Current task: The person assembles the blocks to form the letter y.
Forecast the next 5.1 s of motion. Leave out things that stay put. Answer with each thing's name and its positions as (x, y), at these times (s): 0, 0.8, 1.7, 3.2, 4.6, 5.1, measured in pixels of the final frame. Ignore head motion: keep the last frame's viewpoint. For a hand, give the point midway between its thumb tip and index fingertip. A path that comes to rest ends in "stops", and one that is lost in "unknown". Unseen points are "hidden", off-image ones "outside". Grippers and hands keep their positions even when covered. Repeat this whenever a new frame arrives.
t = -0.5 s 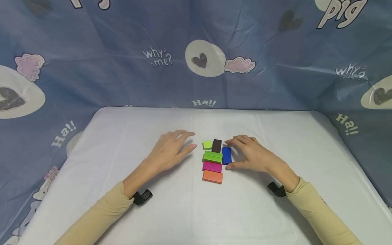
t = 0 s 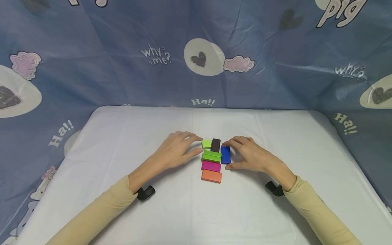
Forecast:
blue block: (225, 155) (228, 152) (235, 138) (239, 120) stops
green block: (212, 154) (212, 154) (212, 154) (212, 154) (212, 154) (212, 162)
green block: (211, 158) (211, 158) (211, 158) (211, 158) (211, 158) (211, 166)
magenta block: (211, 166) (211, 166) (211, 166) (211, 166) (211, 166) (210, 174)
orange block: (211, 176) (211, 176) (211, 176) (211, 176) (211, 176) (210, 185)
left hand: (198, 145) (208, 143) (214, 145) (215, 145) (213, 146) (213, 152)
right hand: (221, 157) (224, 154) (231, 139) (233, 118) (236, 118) (237, 118)

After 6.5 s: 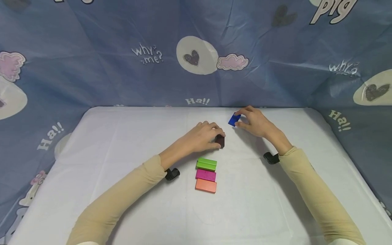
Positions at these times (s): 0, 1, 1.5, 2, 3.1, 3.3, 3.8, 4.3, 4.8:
dark brown block: (220, 141) (227, 136) (227, 132) stops
left hand: (219, 141) (225, 136) (225, 133) (224, 136) (223, 136) (220, 136) (207, 139) (199, 143) (200, 144)
right hand: (231, 119) (230, 122) (229, 123) (234, 122) (225, 126) stops

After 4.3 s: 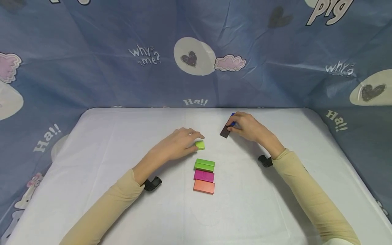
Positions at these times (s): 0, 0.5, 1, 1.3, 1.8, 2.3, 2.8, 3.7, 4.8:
small lime block: (200, 145) (200, 144) (199, 145) (200, 145) (204, 145) (209, 144) (216, 141) (221, 139) (222, 138)
left hand: (197, 144) (198, 145) (197, 146) (197, 147) (201, 147) (206, 146) (214, 142) (218, 140) (218, 140)

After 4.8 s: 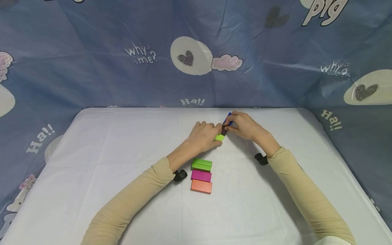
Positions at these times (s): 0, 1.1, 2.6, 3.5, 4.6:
left hand: (215, 139) (214, 138) (202, 151) (200, 156) (196, 157)

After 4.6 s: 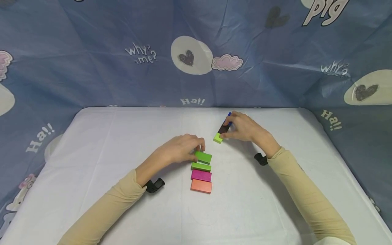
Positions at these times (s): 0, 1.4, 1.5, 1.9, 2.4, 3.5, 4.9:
green block: (203, 157) (200, 152) (199, 151) (197, 150) (198, 148) (200, 140) (209, 128)
left hand: (196, 157) (199, 153) (198, 151) (194, 150) (194, 149) (194, 141) (205, 130)

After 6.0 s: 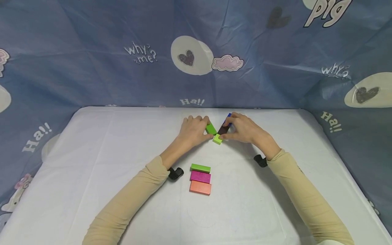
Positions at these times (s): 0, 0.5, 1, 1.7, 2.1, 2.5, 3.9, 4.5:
left hand: (206, 131) (207, 131) (206, 132) (204, 131) (204, 132) (203, 140) (199, 161) (199, 161)

